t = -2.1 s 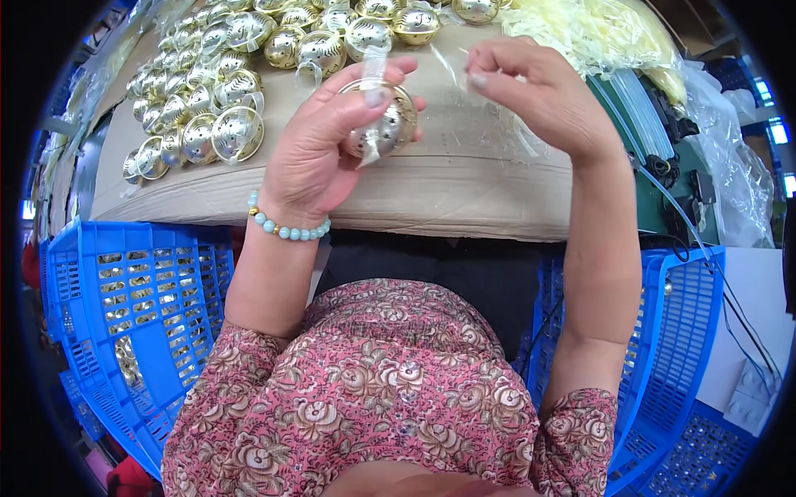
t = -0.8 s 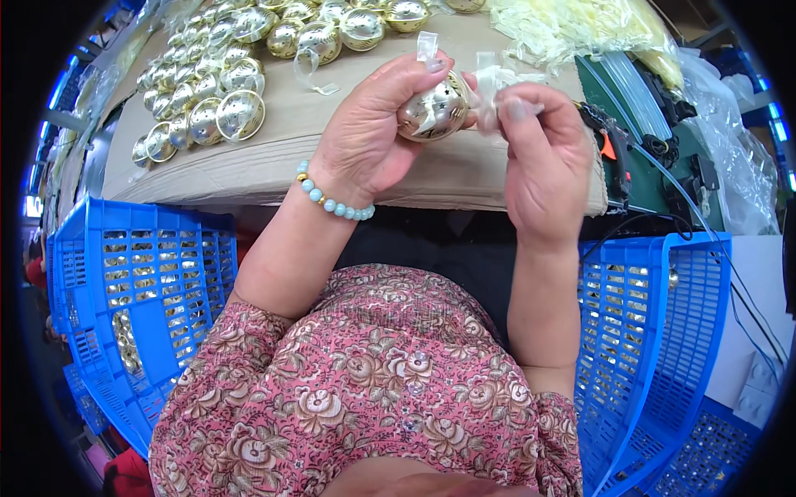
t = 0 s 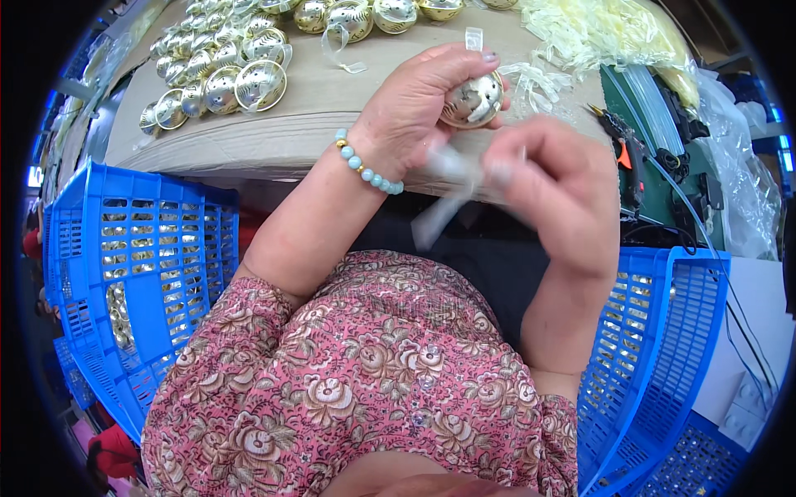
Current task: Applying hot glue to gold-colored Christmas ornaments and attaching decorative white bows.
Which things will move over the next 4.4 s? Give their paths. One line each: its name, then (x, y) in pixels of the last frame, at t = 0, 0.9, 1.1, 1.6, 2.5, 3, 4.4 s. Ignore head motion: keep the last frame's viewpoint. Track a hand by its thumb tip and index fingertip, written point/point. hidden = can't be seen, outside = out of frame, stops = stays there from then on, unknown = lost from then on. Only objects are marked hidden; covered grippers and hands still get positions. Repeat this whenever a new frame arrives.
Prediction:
gold bell ornament: (471, 98) (477, 113) (481, 123) (467, 127) (539, 154) (686, 277) hidden
gold bell ornament: (440, 5) (440, 5) (440, 5) (440, 5) (440, 5) (440, 5) (493, 97)
white ribbon bow: (455, 178) (507, 120) (498, 113) (477, 110) (552, 158) hidden hidden
left hand: (485, 61)/(498, 64) (486, 90)/(503, 84) (476, 83)/(501, 77) (472, 81)/(484, 87) (538, 110)/(556, 102) (554, 60)/(550, 39) (496, 44)/(521, 64)
right hand: (497, 173)/(492, 171) (523, 116)/(521, 113) (519, 111)/(516, 114) (503, 109)/(503, 128) (561, 193)/(577, 118) (720, 288)/(717, 260) (566, 106)/(559, 82)

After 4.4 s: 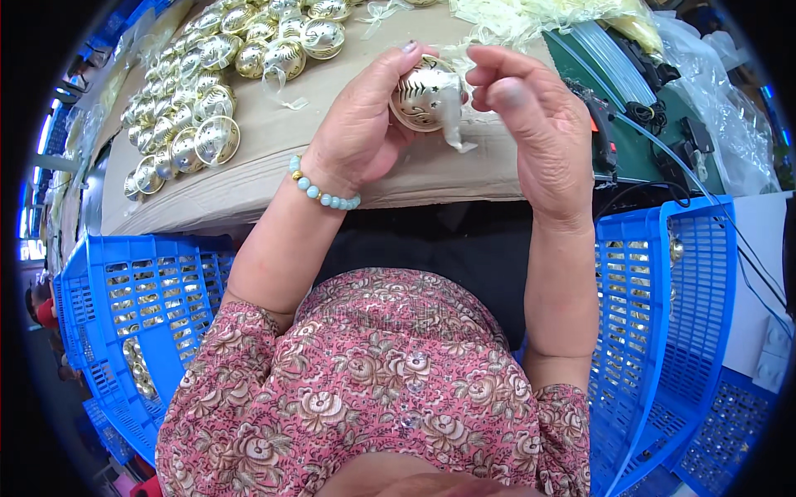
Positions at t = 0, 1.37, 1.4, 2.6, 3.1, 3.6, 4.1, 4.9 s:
gold bell ornament: (427, 97) (405, 105) (407, 104) (428, 102) (408, 99) (377, 107) (428, 138) (449, 135)
black hot glue gun: (599, 118) (590, 109) (589, 107) (535, 106) (587, 102) (586, 122) stops
white ribbon bow: hidden hidden hidden hidden hidden (478, 75) (499, 148) (447, 192)
left hand: (406, 45)/(440, 56) (398, 69)/(424, 71) (397, 67)/(423, 70) (410, 59)/(437, 65) (384, 59)/(417, 62) (356, 71)/(385, 66) (455, 131)/(466, 116) (450, 93)/(464, 99)
right hand: (483, 85)/(475, 63) (593, 129)/(610, 137) (592, 129)/(608, 136) (542, 143)/(543, 114) (588, 123)/(579, 127) (496, 89)/(497, 86) (508, 146)/(511, 138) (460, 188)/(455, 181)

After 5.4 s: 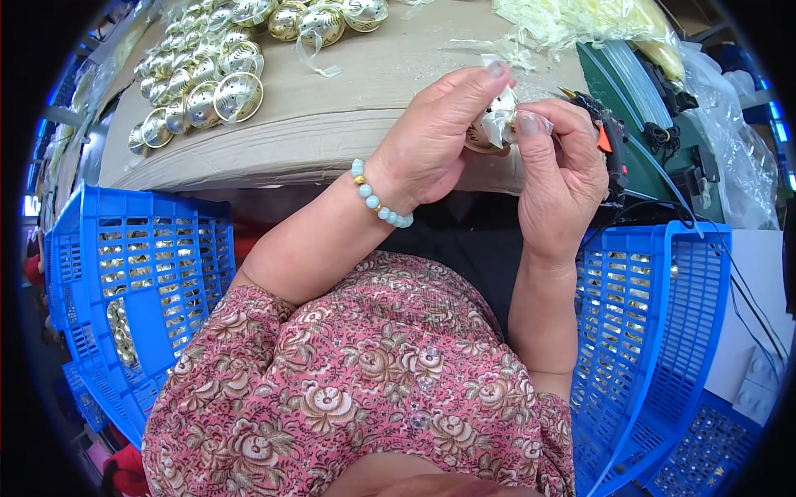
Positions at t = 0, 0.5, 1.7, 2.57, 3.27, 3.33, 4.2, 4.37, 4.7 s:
gold bell ornament: (490, 123) (483, 116) (474, 131) (472, 128) (478, 134) (480, 137) (694, 310) hidden hidden
gold bell ornament: (364, 11) (364, 11) (364, 11) (364, 11) (364, 11) (364, 11) (363, 14) (375, 6) (458, 37)
white ribbon bow: (500, 121) (514, 121) (497, 122) (490, 124) (500, 136) (503, 140) hidden hidden hidden
left hand: (492, 71)/(519, 87) (504, 111)/(501, 88) (463, 101)/(491, 94) (464, 101)/(486, 92) (480, 118)/(492, 97) (478, 115)/(494, 97) outside (386, 18)/outside (473, 24)/(474, 9)
right hand: (520, 123)/(525, 115) (529, 120)/(532, 120) (513, 120)/(512, 120) (547, 130)/(533, 108) (515, 144)/(520, 105) (535, 140)/(527, 104) (732, 298)/(731, 297) (721, 288)/(715, 283) (556, 92)/(546, 120)

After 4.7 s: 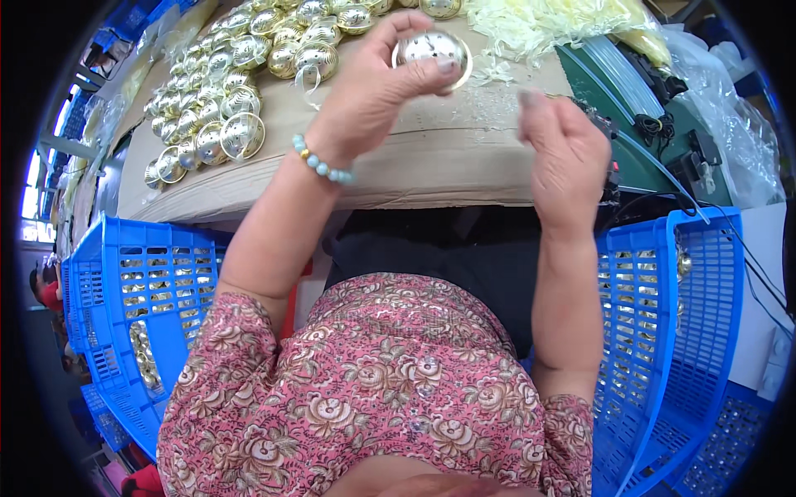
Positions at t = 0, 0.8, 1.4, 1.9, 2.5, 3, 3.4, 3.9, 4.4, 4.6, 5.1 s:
gold bell ornament: (432, 61) (470, 135) (471, 159) (486, 164) (428, 104) (437, 104) (436, 105) (439, 109) (398, 104) (402, 107) (413, 111)
black hot glue gun: (603, 129) (603, 129) (603, 129) (603, 129) (604, 118) (545, 113) (536, 114) (543, 115) (583, 105) (605, 130) (605, 130)
white ribbon bow: hidden hidden hidden hidden hidden hidden hidden hidden (476, 64) (485, 65) (519, 86)
left hand: (439, 48)/(443, 31) (446, 104)/(479, 105) (463, 130)/(495, 122) (505, 138)/(517, 141) (419, 69)/(440, 73) (423, 67)/(445, 72) (426, 66)/(435, 71) (426, 70)/(438, 77) (380, 74)/(402, 76) (388, 79)/(411, 79) (399, 80)/(427, 78)
right hand: (528, 99)/(523, 128) (497, 106)/(493, 92) (522, 105)/(534, 83) (536, 106)/(536, 100) (609, 153)/(606, 139) (548, 166)/(543, 122) (535, 156)/(530, 126) (543, 153)/(539, 127) (586, 111)/(597, 112) (519, 86)/(521, 73) (551, 90)/(544, 92)

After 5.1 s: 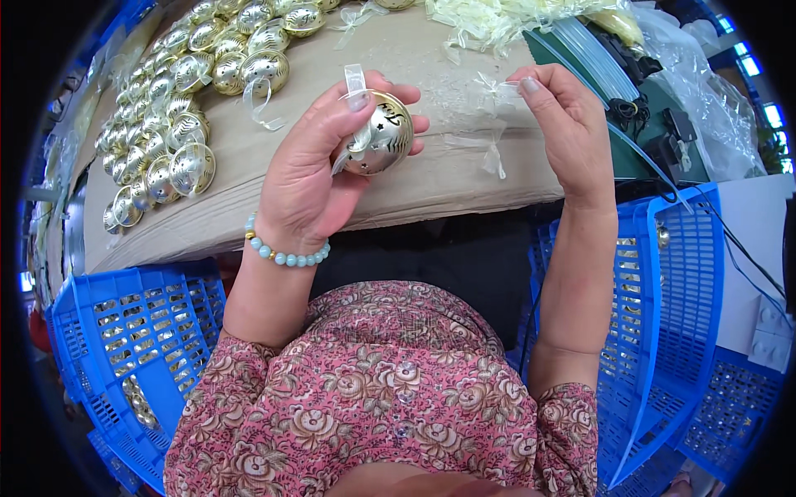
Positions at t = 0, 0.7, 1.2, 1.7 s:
gold bell ornament: (374, 133) (397, 87) (365, 84) (379, 98)
white ribbon bow: (494, 88) (458, 72) (389, 50) (407, 58)
left hand: (354, 93)/(387, 85) (381, 43)/(413, 45) (327, 43)/(363, 39) (344, 57)/(377, 52)
right hand: (526, 84)/(516, 86) (476, 90)/(469, 62) (507, 67)/(501, 57) (453, 57)/(445, 43)

